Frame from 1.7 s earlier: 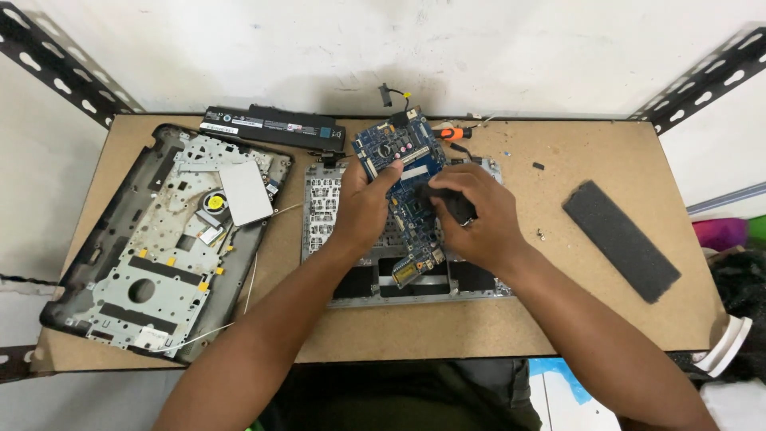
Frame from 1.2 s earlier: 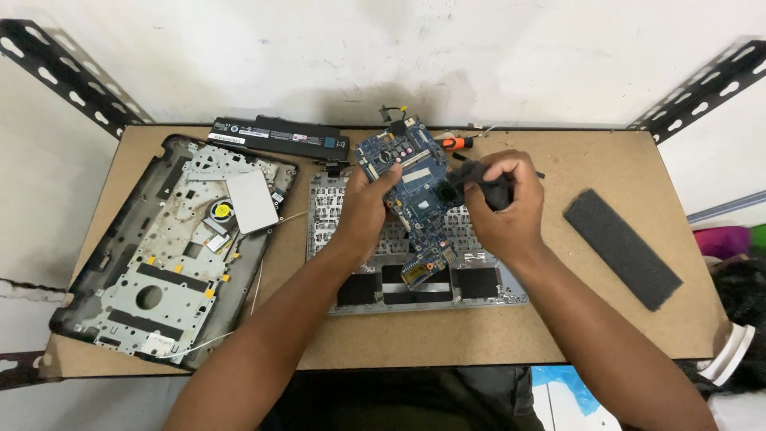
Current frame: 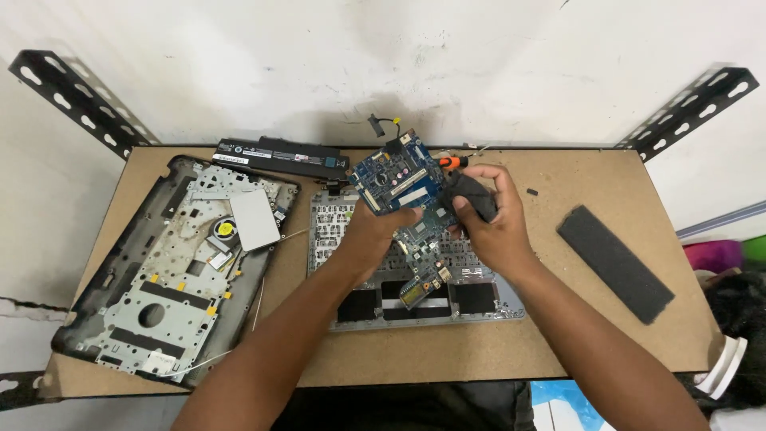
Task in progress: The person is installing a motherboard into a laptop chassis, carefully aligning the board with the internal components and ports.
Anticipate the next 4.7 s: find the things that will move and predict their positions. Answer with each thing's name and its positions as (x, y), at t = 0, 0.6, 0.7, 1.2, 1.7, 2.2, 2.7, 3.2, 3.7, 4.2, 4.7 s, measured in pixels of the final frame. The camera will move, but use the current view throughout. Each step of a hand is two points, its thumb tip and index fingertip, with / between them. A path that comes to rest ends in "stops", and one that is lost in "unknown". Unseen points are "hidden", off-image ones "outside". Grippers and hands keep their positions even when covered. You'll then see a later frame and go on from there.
dark cleaning cloth: (472, 196) (492, 189) (491, 192) (501, 198) (488, 199) (479, 208) (482, 208) (476, 216) (477, 217) (487, 208) (491, 201)
left hand: (423, 212)/(405, 179) (435, 196)/(382, 182) (433, 196)/(380, 184) (432, 203)/(389, 185) (426, 200)/(395, 188) (427, 203)/(390, 190) (435, 196)/(372, 189) (436, 195)/(384, 185) (437, 199)/(382, 189) (421, 208)/(389, 180) (415, 202)/(370, 193)
right hand: (460, 197)/(468, 173) (481, 192)/(482, 177) (476, 198)/(480, 183) (485, 201)/(493, 192) (480, 205)/(468, 189) (447, 197)/(455, 191) (451, 200)/(453, 196) (455, 196)/(448, 190) (458, 199)/(446, 194) (461, 197)/(454, 188) (469, 193)/(474, 181)

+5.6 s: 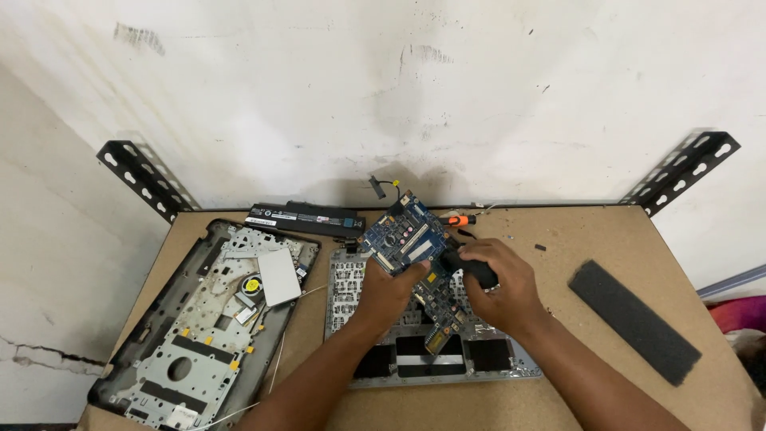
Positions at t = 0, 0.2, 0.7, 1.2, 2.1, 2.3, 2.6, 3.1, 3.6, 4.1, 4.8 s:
blue laptop motherboard: (419, 254) (418, 253) (418, 256) (419, 250) (418, 250) (420, 250) (419, 248) (420, 250) (417, 249) (424, 253) (439, 262)
dark cleaning cloth: (474, 268) (471, 271) (487, 268) (471, 278) (465, 276) (466, 277) (467, 276) (466, 276) (499, 252) (441, 265) (477, 257)
left hand: (433, 251)/(381, 246) (434, 252)/(382, 246) (437, 249)/(382, 246) (424, 253)/(370, 254) (427, 250)/(413, 246) (427, 251)/(416, 245) (426, 254)/(412, 234) (430, 256)/(398, 231) (423, 249)/(393, 236) (429, 255)/(433, 249) (439, 273)/(443, 258)
right hand: (471, 262)/(458, 256) (468, 265)/(455, 259) (471, 260)/(479, 264) (467, 243)/(471, 268) (464, 246)/(458, 256) (463, 251)/(458, 257) (466, 250)/(459, 253) (459, 253)/(450, 257) (483, 237)/(498, 236) (447, 269)/(446, 271) (464, 247)/(463, 246)

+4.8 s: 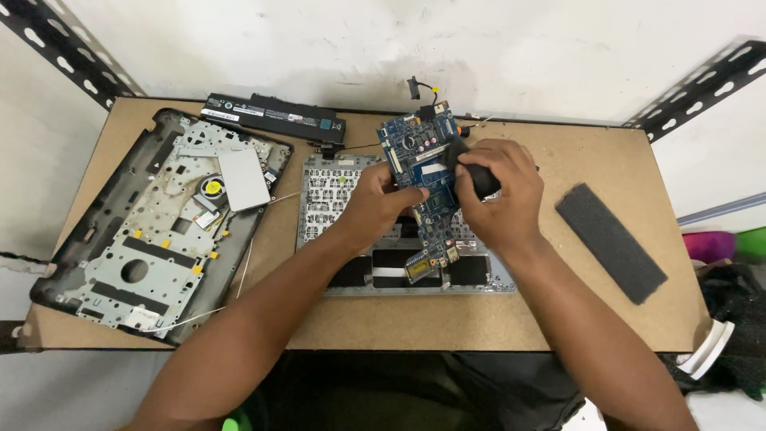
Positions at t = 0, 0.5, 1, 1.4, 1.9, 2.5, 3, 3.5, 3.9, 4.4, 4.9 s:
blue laptop motherboard: (429, 177) (425, 178) (428, 175) (429, 172) (421, 162) (422, 170) (409, 173) (415, 178) (410, 175) (403, 171) (402, 168)
dark cleaning cloth: (474, 172) (471, 177) (475, 177) (473, 177) (450, 165) (461, 162) (477, 153) (472, 179) (472, 182) (474, 177) (490, 188)
left hand: (428, 190)/(433, 173) (427, 192)/(433, 174) (429, 192)/(434, 172) (426, 193)/(430, 173) (425, 184)/(424, 164) (418, 182)/(422, 168) (414, 163)/(407, 169) (418, 166)/(415, 162) (411, 163)/(411, 159) (401, 161)/(391, 172) (396, 161)/(386, 174)
right hand: (461, 161)/(460, 159) (458, 167)/(453, 163) (463, 165)/(457, 164) (461, 163)/(453, 161) (457, 178)/(442, 156) (479, 170)/(453, 153) (485, 160)/(485, 131) (476, 158)/(466, 147) (467, 157)/(457, 149) (472, 158)/(498, 168) (487, 182)/(488, 169)

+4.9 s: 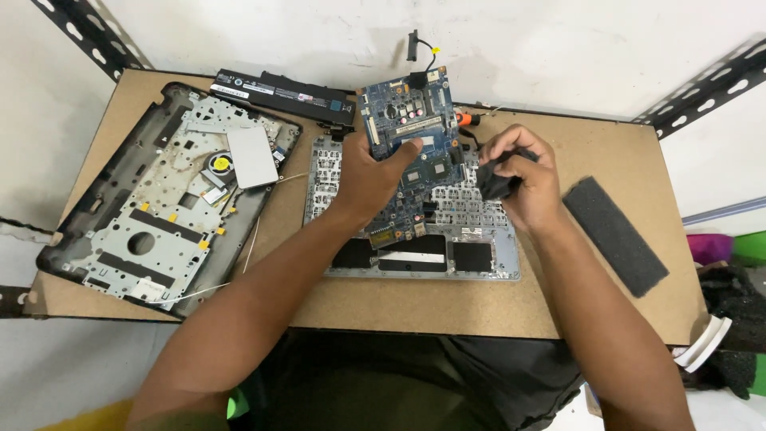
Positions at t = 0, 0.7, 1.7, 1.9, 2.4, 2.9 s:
dark cleaning cloth: (500, 175) (486, 174) stops
left hand: (408, 143)/(397, 157) (420, 138)/(410, 154) (420, 142)/(421, 150) stops
right hand: (497, 169)/(499, 156) (450, 163)/(465, 146) (457, 160)/(459, 157) stops

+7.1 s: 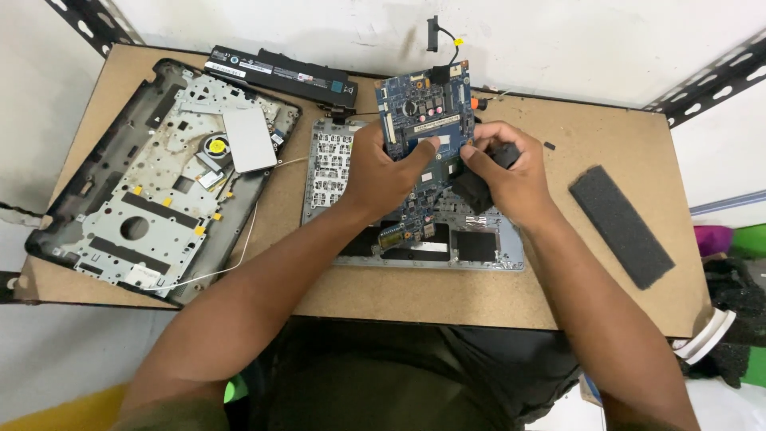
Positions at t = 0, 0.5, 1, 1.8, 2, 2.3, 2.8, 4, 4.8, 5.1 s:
blue laptop motherboard: (430, 148) (428, 146) (434, 147) (456, 118) stops
dark cleaning cloth: (478, 184) (476, 184) (481, 183) (492, 167) (487, 169) (486, 170) (483, 169) (507, 154) (483, 167) (486, 169)
left hand: (434, 134)/(430, 141) (435, 133)/(432, 140) (436, 134)/(433, 140) (431, 150)/(429, 117) (430, 147)/(435, 124) (429, 150)/(432, 135) (429, 148)/(434, 123) (442, 152)/(446, 121) (434, 150)/(442, 121) (431, 150)/(438, 131)
right hand: (465, 149)/(469, 140) (466, 152)/(466, 137) (470, 154)/(473, 124) (490, 137)/(498, 103) (488, 140)/(495, 99) (487, 140)/(495, 97) (490, 136)/(499, 93) (492, 129)/(509, 94) (500, 125)/(504, 115) (499, 124)/(509, 115)

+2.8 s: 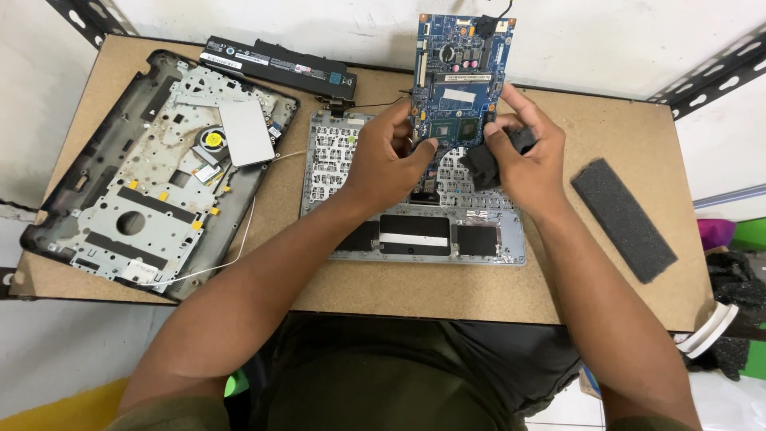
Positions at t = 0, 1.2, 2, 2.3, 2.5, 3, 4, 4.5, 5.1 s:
dark cleaning cloth: (486, 162) (511, 146) (486, 159) stops
left hand: (431, 140)/(436, 114) (445, 144)/(449, 112) (436, 141)/(444, 112) (433, 141)/(440, 122) (433, 141)/(434, 132) (437, 143)/(431, 140) (441, 146)/(452, 107) (437, 145)/(444, 106) (433, 142)/(436, 102)
right hand: (493, 128)/(502, 83) (495, 120)/(513, 84) (504, 116)/(508, 106) (502, 115)/(513, 106) (504, 114)/(515, 106) (500, 115)/(514, 111) (510, 116)/(523, 109) stops

